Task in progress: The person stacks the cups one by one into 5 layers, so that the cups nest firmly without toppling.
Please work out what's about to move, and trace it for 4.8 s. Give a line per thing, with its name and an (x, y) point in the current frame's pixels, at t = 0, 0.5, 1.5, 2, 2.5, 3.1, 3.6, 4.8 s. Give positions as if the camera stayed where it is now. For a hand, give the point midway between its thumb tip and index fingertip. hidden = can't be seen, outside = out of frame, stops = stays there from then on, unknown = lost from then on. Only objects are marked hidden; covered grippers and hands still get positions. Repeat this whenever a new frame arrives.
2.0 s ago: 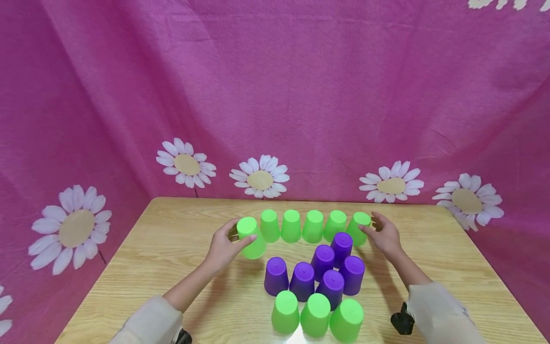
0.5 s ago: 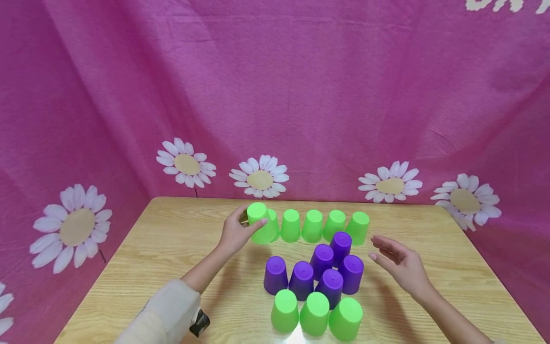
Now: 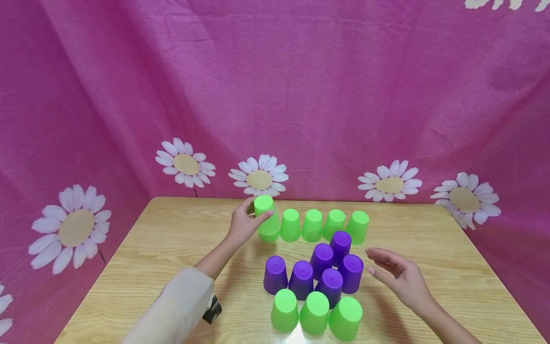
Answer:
green plastic cup: (266, 214) (270, 207) (279, 203) stops
green plastic cup: (345, 318) (345, 318) (345, 318) (346, 318) (350, 314) (364, 298) (371, 281) (377, 250)
left hand: (271, 203) (276, 195) (285, 192) (285, 191) (284, 192) (279, 196) (270, 205) (262, 235)
right hand: (369, 256) (363, 274) (353, 302) (349, 303) (353, 299) (368, 282) (375, 266) (381, 238)

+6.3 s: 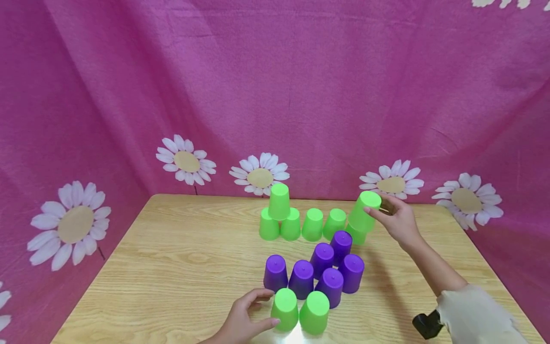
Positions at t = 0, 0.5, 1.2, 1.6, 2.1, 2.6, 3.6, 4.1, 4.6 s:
green plastic cup: (364, 211) (361, 203) (357, 203) stops
green plastic cup: (284, 310) (284, 310) (285, 309) (285, 309) (284, 308) (282, 306) (280, 303) (278, 299) (277, 298)
right hand: (369, 199) (363, 191) (360, 192) (359, 193) (368, 199) (366, 214) (348, 267) (339, 292) (328, 301)

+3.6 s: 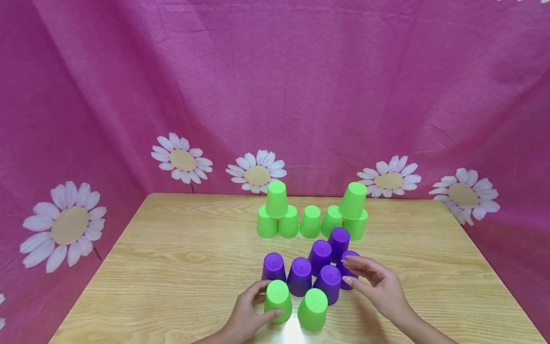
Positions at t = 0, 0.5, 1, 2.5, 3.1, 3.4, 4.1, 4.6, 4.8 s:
green plastic cup: (278, 301) (276, 298) (275, 296) (278, 273) (276, 256) (279, 246) (284, 232) (289, 221) (294, 217)
green plastic cup: (313, 309) (313, 309) (313, 310) (324, 287) (333, 260) (334, 252) (333, 241) (331, 227) (331, 223)
left hand: (282, 291) (280, 288) (279, 287) (280, 264) (279, 248) (282, 238) (286, 224) (292, 214) (297, 210)
right hand: (346, 264) (337, 289) (326, 299) (331, 274) (342, 248) (342, 241) (340, 230) (338, 218) (338, 213)

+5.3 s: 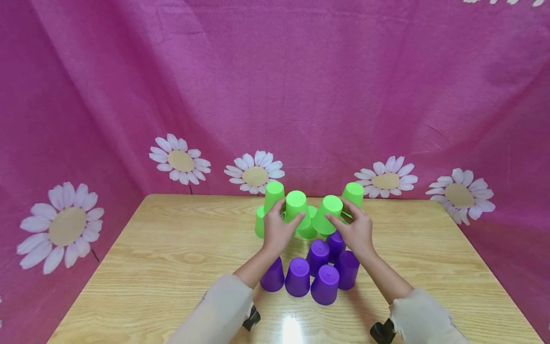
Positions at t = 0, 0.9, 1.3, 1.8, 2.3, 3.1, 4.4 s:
green plastic cup: (297, 210) (306, 204) (304, 201) stops
green plastic cup: (327, 214) (325, 204) stops
left hand: (299, 204) (308, 197) (304, 194) (302, 192) (304, 192) (304, 187) (293, 222)
right hand: (334, 205) (327, 196) (329, 192) (331, 191) (329, 191) (335, 189) (348, 231)

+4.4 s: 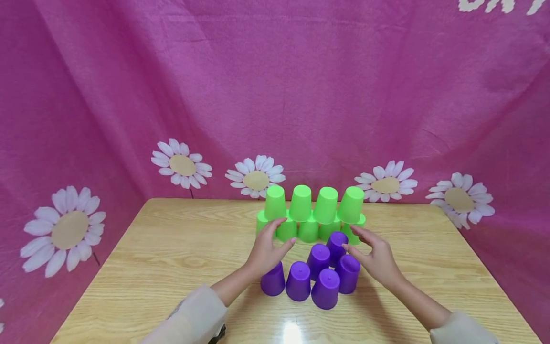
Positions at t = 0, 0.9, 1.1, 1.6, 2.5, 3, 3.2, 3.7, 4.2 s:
purple plastic cup: (272, 278) (272, 278) (272, 278) (273, 275) (270, 273) (267, 263) (264, 258) (262, 248) (265, 235)
purple plastic cup: (348, 273) (348, 273) (348, 273) (348, 274) (350, 274) (357, 264) (360, 258) (364, 248) (362, 236)
left hand: (293, 226) (284, 254) (283, 258) (280, 263) (276, 266) (272, 255) (270, 251) (267, 242) (271, 230)
right hand: (349, 234) (349, 257) (349, 259) (348, 263) (350, 265) (360, 256) (363, 251) (366, 242) (364, 231)

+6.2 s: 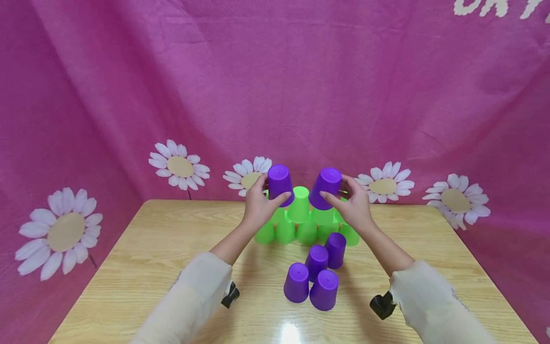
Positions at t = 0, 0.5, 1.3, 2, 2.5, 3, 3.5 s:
purple plastic cup: (326, 188) (321, 182) (314, 178) stops
left hand: (285, 183) (287, 179) (290, 174) (289, 175) (282, 177) (273, 189) (273, 208)
right hand: (330, 184) (325, 178) (319, 174) (320, 173) (333, 175) (350, 191) (350, 214)

